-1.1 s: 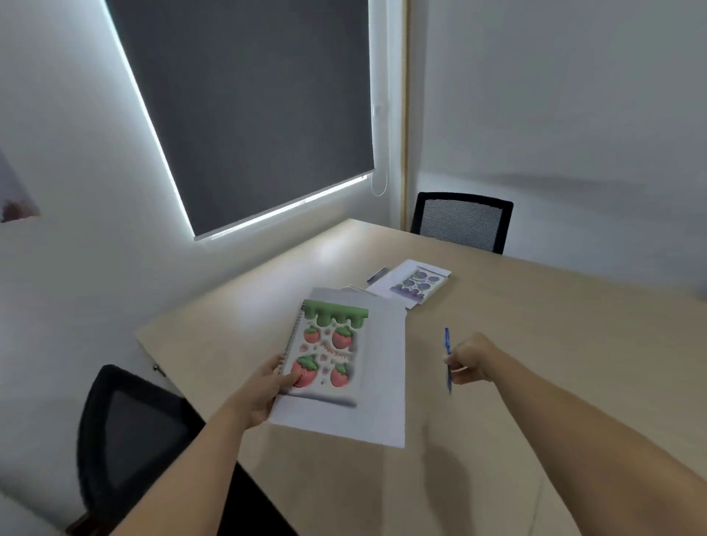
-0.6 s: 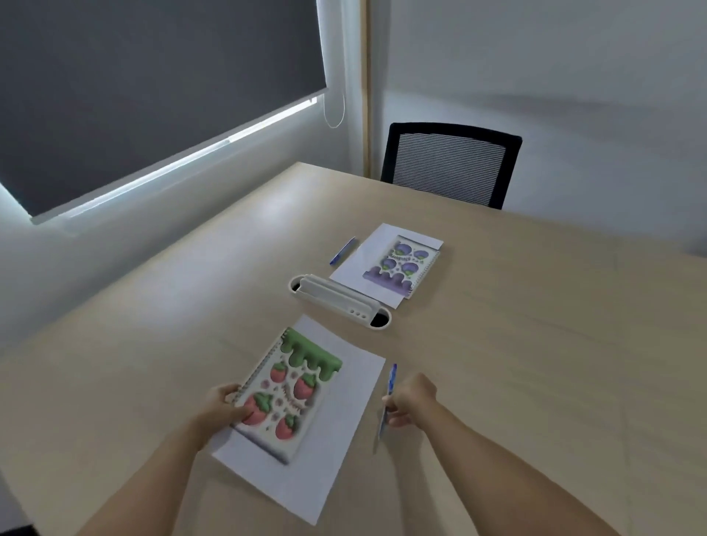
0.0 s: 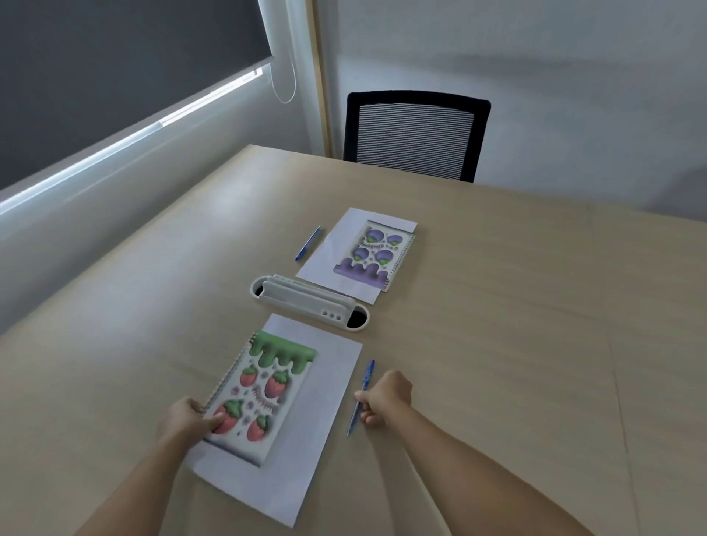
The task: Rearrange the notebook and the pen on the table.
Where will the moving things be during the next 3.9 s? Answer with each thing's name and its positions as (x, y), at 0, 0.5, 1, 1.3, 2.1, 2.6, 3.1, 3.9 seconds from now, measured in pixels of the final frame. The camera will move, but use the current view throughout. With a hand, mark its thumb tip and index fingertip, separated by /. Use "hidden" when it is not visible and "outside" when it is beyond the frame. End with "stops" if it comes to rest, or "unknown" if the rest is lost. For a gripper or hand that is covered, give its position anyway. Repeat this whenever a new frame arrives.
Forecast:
strawberry notebook with white paper: (268, 407) (279, 418) (279, 418) hidden hidden hidden hidden hidden
left hand: (228, 421)/(203, 421) (237, 392)/(218, 340) outside unknown
right hand: (356, 399)/(366, 402) (450, 384)/(445, 354) unknown

